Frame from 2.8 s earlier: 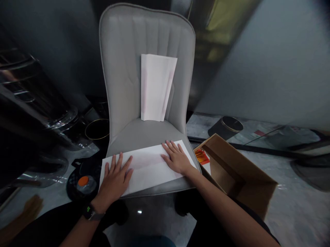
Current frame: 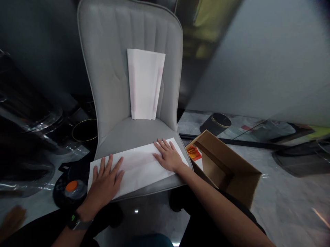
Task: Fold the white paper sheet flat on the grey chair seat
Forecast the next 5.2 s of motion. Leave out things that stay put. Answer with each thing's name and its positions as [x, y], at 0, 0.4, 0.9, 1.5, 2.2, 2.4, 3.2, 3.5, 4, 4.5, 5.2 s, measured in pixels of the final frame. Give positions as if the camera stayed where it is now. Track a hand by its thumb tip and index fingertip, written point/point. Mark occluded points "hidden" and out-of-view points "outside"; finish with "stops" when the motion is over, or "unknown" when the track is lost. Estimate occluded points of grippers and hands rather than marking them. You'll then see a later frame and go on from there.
left hand: [121, 172]/[120, 159] [122, 172]/[121, 159] [124, 176]/[121, 161] [130, 181]/[124, 162] [131, 183]/[127, 162] [132, 185]/[130, 164] [135, 190]/[129, 164] [136, 188]/[132, 164] [134, 186]/[130, 165] stops
right hand: [153, 155]/[154, 143] [154, 155]/[154, 143] [154, 157]/[155, 145] [150, 168]/[155, 146] [150, 166]/[155, 146] [150, 166]/[155, 146] [153, 162]/[155, 147] [154, 160]/[156, 146] [125, 190]/[127, 165] [150, 175]/[153, 155] [162, 174]/[166, 152]

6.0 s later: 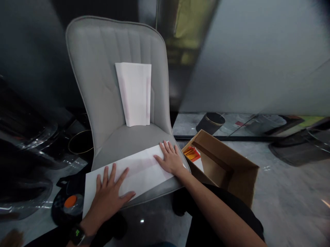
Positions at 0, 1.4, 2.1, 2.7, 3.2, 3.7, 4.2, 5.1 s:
folded white paper sheet: [137, 173] [136, 174] [137, 175] [137, 175] [139, 178] stops
left hand: [131, 191]/[125, 170] [142, 184]/[136, 167] [172, 202]/[162, 181] [163, 206]/[155, 183] [126, 231]/[113, 207] [138, 180]/[134, 165] [139, 182]/[134, 165] [137, 188]/[131, 170]
right hand: [154, 155]/[160, 144] [156, 156]/[162, 144] [156, 156]/[162, 144] [157, 157]/[163, 145] [158, 159]/[163, 147] [157, 159]/[162, 147] [140, 171]/[138, 157] [135, 179]/[133, 160]

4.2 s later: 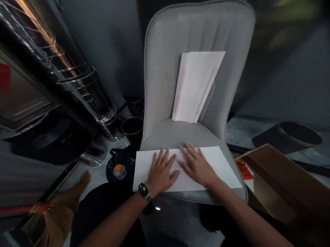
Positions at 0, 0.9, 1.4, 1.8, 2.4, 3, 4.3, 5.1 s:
folded white paper sheet: [183, 169] [181, 168] [180, 168] [180, 169] [182, 168] [188, 155] stops
left hand: [179, 171]/[176, 154] [176, 175]/[173, 157] [176, 175]/[173, 158] [176, 176]/[173, 157] [175, 176]/[172, 158] [179, 164]/[176, 148] [179, 158]/[176, 145] [177, 160]/[175, 145]
right hand: [182, 161]/[181, 148] [175, 167]/[176, 149] [175, 167]/[176, 150] [175, 168]/[176, 151] [180, 152]/[186, 151] [184, 144]/[184, 135] [180, 155]/[183, 141] [180, 156]/[183, 141]

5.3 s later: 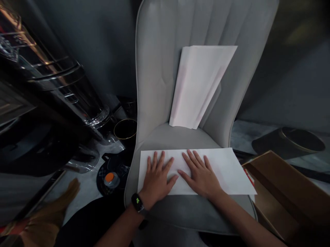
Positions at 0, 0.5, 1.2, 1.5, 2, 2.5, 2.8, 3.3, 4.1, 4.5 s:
right hand: [179, 171]/[182, 153] [179, 172]/[182, 153] [180, 173]/[183, 153] [181, 172]/[184, 153] [178, 171]/[182, 153] [178, 168]/[184, 150] [181, 166]/[188, 149] unknown

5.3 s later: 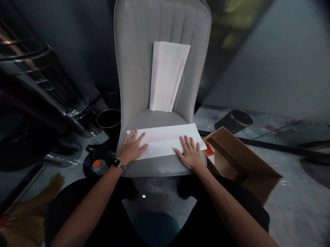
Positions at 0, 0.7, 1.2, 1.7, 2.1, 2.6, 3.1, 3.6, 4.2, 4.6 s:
left hand: [146, 145]/[143, 134] [145, 178]/[129, 160] [152, 157]/[149, 144] [142, 146]/[139, 136] [142, 150]/[138, 137] [141, 152]/[138, 138] [136, 147]/[139, 137] [141, 153]/[139, 138] [139, 150]/[139, 137] [137, 149]/[139, 137]
right hand: [175, 149]/[181, 138] [175, 152]/[181, 140] [176, 153]/[181, 141] [144, 147]/[142, 135] [143, 149]/[142, 134] [143, 150]/[143, 134] [144, 153]/[143, 135] stops

